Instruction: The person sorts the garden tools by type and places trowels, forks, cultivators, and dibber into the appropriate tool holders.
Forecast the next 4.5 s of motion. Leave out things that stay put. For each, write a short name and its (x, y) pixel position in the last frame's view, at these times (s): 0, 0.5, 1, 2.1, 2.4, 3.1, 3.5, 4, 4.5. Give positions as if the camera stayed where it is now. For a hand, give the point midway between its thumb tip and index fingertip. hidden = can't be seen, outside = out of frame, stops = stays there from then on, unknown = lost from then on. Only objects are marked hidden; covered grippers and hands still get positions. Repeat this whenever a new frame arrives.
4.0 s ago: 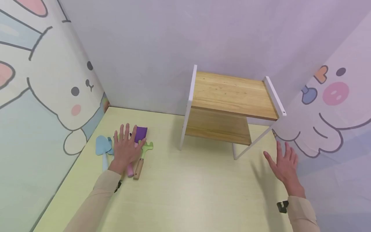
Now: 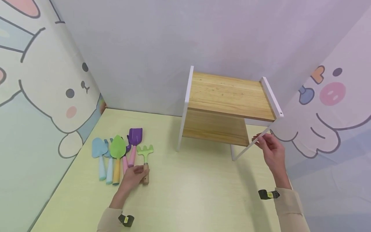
green hand rake with wooden handle: (146, 162) (148, 161) (151, 159) (158, 157) (161, 156) (172, 152) (178, 149) (187, 141) (197, 134)
left hand: (144, 171) (147, 170) (150, 169) (158, 167) (160, 167) (170, 163) (177, 160) (186, 152) (196, 145)

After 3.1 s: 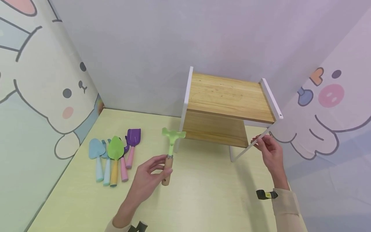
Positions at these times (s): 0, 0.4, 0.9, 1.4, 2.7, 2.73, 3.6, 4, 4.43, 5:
green hand rake with wooden handle: (170, 154) (177, 151) (186, 143) (196, 135) (220, 106) (220, 105) (234, 96) (239, 97) (242, 97) (247, 94)
left hand: (169, 165) (176, 162) (185, 154) (195, 147) (222, 116) (222, 115) (240, 105) (246, 105) (250, 108) (255, 106)

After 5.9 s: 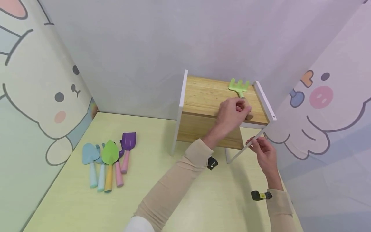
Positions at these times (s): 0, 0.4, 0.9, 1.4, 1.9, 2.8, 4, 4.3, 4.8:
left hand: (252, 106) (249, 106) (241, 108) (232, 115) (222, 122) (200, 134) (173, 143) (167, 145) (159, 150)

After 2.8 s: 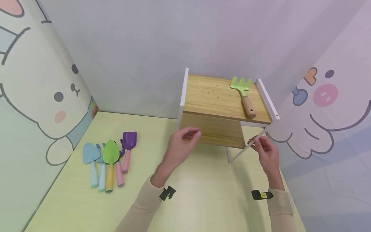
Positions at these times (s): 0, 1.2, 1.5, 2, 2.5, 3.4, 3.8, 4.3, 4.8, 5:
left hand: (201, 134) (174, 143) (168, 145) (159, 150) (151, 154) (135, 158) (128, 159) (127, 163) (130, 163) (131, 163)

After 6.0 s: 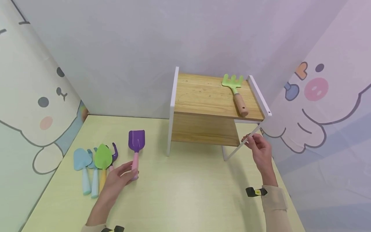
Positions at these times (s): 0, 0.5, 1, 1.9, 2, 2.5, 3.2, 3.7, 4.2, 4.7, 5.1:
purple shovel with pink handle: (136, 153) (137, 153) (140, 157) (163, 162) (167, 162) (178, 158) (187, 147) (195, 137) (202, 130) (209, 125) (214, 123)
left hand: (133, 168) (134, 170) (138, 176) (157, 184) (161, 184) (172, 179) (182, 167) (192, 155) (200, 146) (210, 138) (216, 134)

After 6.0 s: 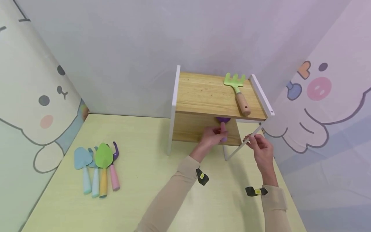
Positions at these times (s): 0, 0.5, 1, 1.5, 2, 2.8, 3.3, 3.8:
left hand: (228, 132) (231, 133) (231, 134) (230, 132) (224, 131) (214, 137) (205, 143) (196, 149)

